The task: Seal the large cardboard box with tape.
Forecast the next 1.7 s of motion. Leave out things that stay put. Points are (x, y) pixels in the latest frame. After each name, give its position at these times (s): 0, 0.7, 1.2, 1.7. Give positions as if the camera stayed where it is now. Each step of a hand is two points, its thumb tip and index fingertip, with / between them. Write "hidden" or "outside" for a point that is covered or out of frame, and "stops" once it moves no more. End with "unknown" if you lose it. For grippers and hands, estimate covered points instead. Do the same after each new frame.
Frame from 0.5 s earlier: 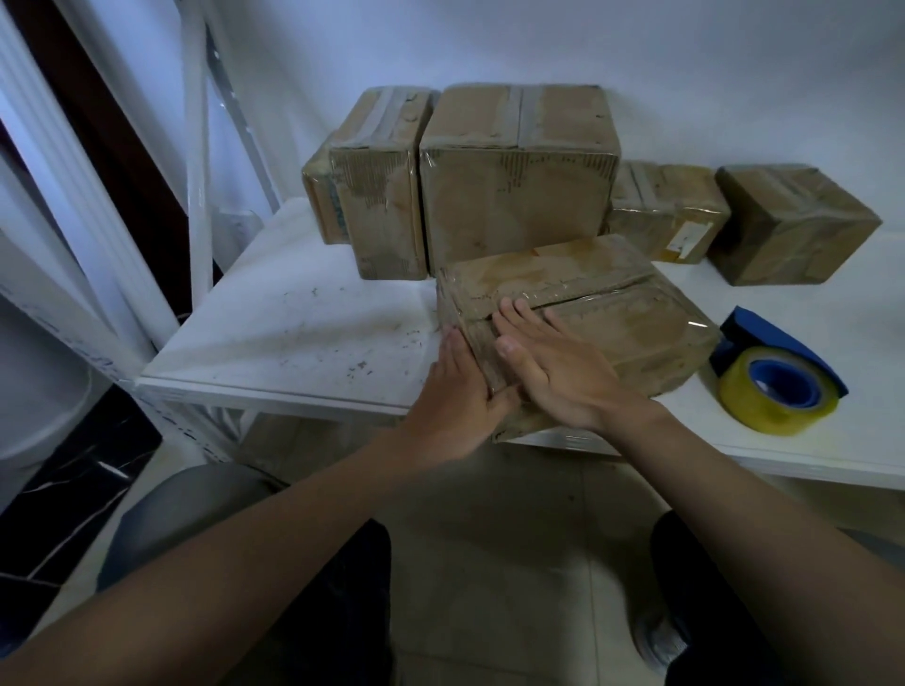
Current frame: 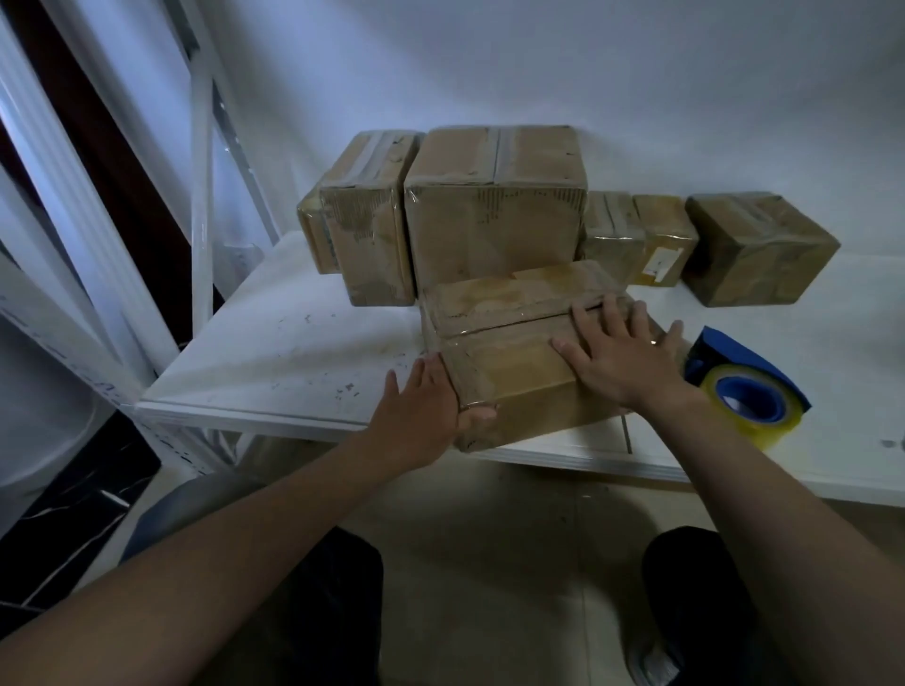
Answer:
left hand: (496, 408)/(451, 349) (481, 319)/(453, 292) (478, 268)/(444, 268) (474, 270)/(441, 270)
right hand: (556, 338)/(574, 303) (569, 342)/(608, 293) (578, 295)/(607, 276) (581, 291)/(614, 269)

